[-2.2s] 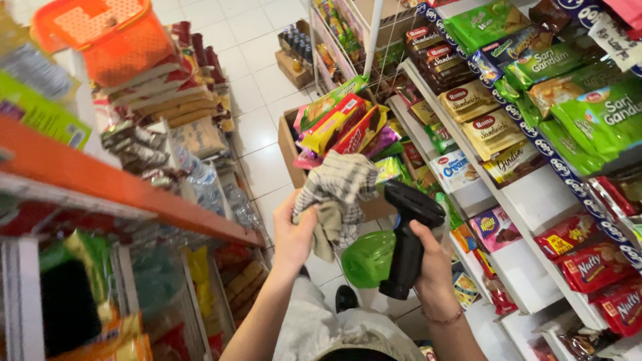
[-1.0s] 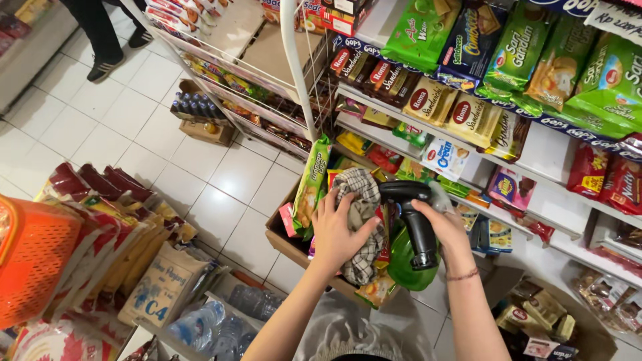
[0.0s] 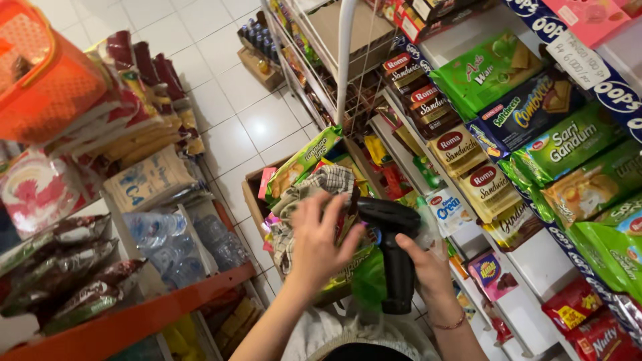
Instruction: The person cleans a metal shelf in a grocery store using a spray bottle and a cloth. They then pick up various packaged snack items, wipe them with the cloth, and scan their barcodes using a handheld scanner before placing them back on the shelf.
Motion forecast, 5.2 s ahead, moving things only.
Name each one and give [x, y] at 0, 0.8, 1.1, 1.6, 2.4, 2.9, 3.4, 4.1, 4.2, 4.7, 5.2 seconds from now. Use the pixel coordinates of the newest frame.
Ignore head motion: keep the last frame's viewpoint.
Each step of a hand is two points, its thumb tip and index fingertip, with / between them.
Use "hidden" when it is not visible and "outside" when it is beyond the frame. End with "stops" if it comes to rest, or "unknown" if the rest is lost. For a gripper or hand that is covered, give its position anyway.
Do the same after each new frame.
black handheld barcode scanner: [393, 246] [257, 193] [256, 170] [278, 159] [325, 24] [333, 41] [335, 25] stops
green spray bottle: [369, 281] [373, 240] [358, 230] [379, 215] [304, 50] [304, 51] [301, 52] [330, 135] [328, 149] [323, 274] [295, 278]
olive-beige cloth: [293, 206] [316, 173] stops
checkered cloth: [319, 191] [309, 216] stops
left hand: [360, 228]/[342, 195] [270, 211]/[201, 176] [264, 178]/[216, 154] [270, 164]/[257, 134] [323, 32]/[323, 12] [330, 32]/[328, 31] [309, 29]/[307, 6] [319, 154]/[313, 86] [326, 173]/[325, 101] [292, 232]/[295, 207] [259, 254]/[254, 229]
right hand: [400, 236]/[406, 216] [384, 193]/[373, 203] [361, 178]/[354, 178] [381, 158]/[372, 169] [318, 14]/[329, 2] [315, 23]/[330, 13] [310, 30]/[328, 16] [311, 144]/[351, 95] [317, 172]/[351, 107] [382, 177]/[388, 156] [381, 186]/[381, 174]

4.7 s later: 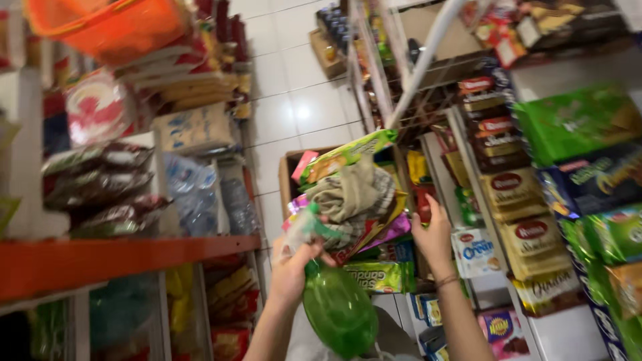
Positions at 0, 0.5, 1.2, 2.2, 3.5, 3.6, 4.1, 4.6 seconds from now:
green spray bottle: [335, 299] [299, 287] [300, 274] [276, 158] [280, 152] [281, 150] [281, 125] [276, 101]
cardboard box of snack packs: [351, 216] [350, 222] [350, 216] [322, 127] [318, 111] [319, 108] [316, 84] [304, 60]
left hand: [316, 246]/[326, 221] [272, 253]/[273, 225] [278, 230]/[288, 227] [254, 121]/[267, 118] [261, 120]/[272, 121] [261, 119]/[272, 122] [262, 92]/[270, 93] [253, 67]/[259, 69]
right hand: [415, 214]/[427, 194] [409, 221]/[412, 208] [405, 222]/[403, 206] [368, 122]/[371, 126] [358, 101]/[360, 106] [358, 100]/[360, 104] [356, 84]/[360, 90] [349, 67]/[351, 72]

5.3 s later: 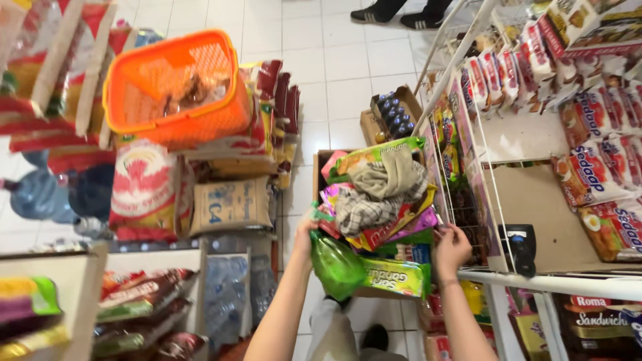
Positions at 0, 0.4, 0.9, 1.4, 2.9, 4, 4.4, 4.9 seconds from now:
green spray bottle: [335, 262] [342, 260] outside hidden hidden hidden hidden hidden
cardboard box of snack packs: [375, 221] [382, 216] [439, 271] hidden hidden hidden hidden hidden
left hand: [314, 226]/[325, 206] [324, 234]/[330, 211] outside unknown
right hand: [450, 225]/[447, 219] [452, 241]/[454, 233] outside/[534, 339] outside unknown

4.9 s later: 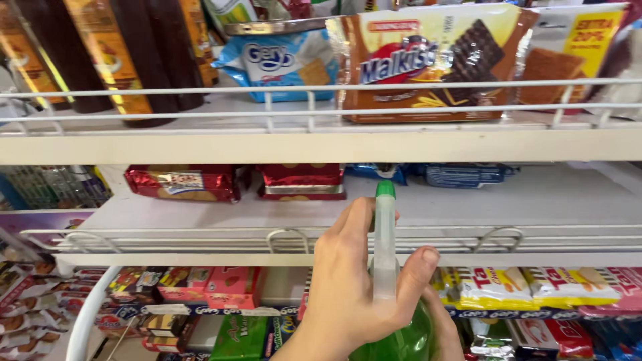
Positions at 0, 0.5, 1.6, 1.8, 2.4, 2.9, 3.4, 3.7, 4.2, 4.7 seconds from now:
green spray bottle: [395, 323] [288, 318] [82, 356] outside outside outside outside outside outside outside
left hand: [433, 250]/[391, 226] [324, 244]/[294, 219] [64, 283]/[56, 271] [112, 318]/[101, 305] [236, 346]/[225, 310] outside/[414, 329] outside/[611, 346] outside outside outside/[501, 356]

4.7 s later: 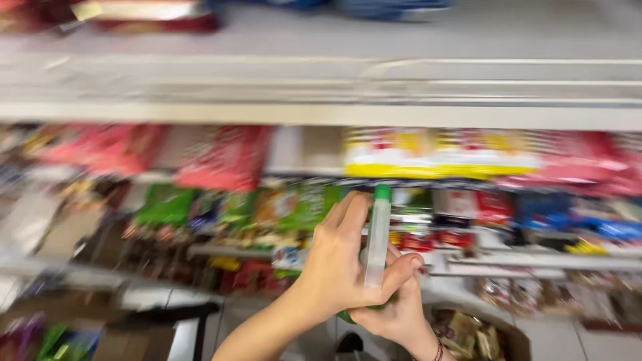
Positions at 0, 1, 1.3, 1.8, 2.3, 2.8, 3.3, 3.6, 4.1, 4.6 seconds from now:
green spray bottle: [369, 291] outside outside outside [42, 328] [31, 328] [5, 339] [5, 339] hidden hidden
olive-beige cloth: hidden outside outside outside outside outside outside [30, 281] [289, 289] outside
left hand: [417, 262]/[378, 210] outside outside outside outside outside outside outside/[2, 266] [248, 243]/[252, 236] [628, 292]/outside
right hand: [352, 306]/[358, 257] outside outside outside [13, 311]/[33, 291] [21, 297]/[29, 285] [37, 272]/[30, 277] [106, 297]/[140, 249] [361, 295]/[371, 273] outside

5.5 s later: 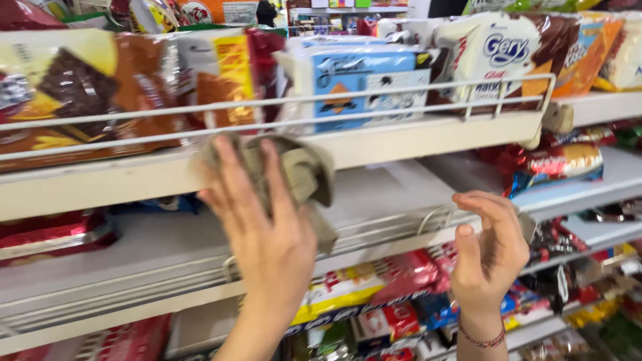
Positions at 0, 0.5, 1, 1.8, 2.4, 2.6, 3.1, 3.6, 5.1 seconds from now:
olive-beige cloth: [286, 180] [393, 146] [541, 111] [554, 103] [386, 149] [457, 132] [170, 159] [34, 189] outside
left hand: [294, 200]/[265, 145] [389, 167]/[397, 120] [555, 145]/[568, 104] [552, 145]/[560, 110] [383, 170]/[393, 124] [455, 170]/[453, 154] [172, 189]/[176, 140] [58, 225]/[41, 167] outside
right hand: [462, 221]/[463, 204] [558, 172]/[557, 146] [609, 174]/[607, 124] [593, 187]/[601, 126] [546, 204]/[549, 139] [500, 216]/[505, 149] [305, 251]/[331, 163] [131, 286]/[172, 196] outside

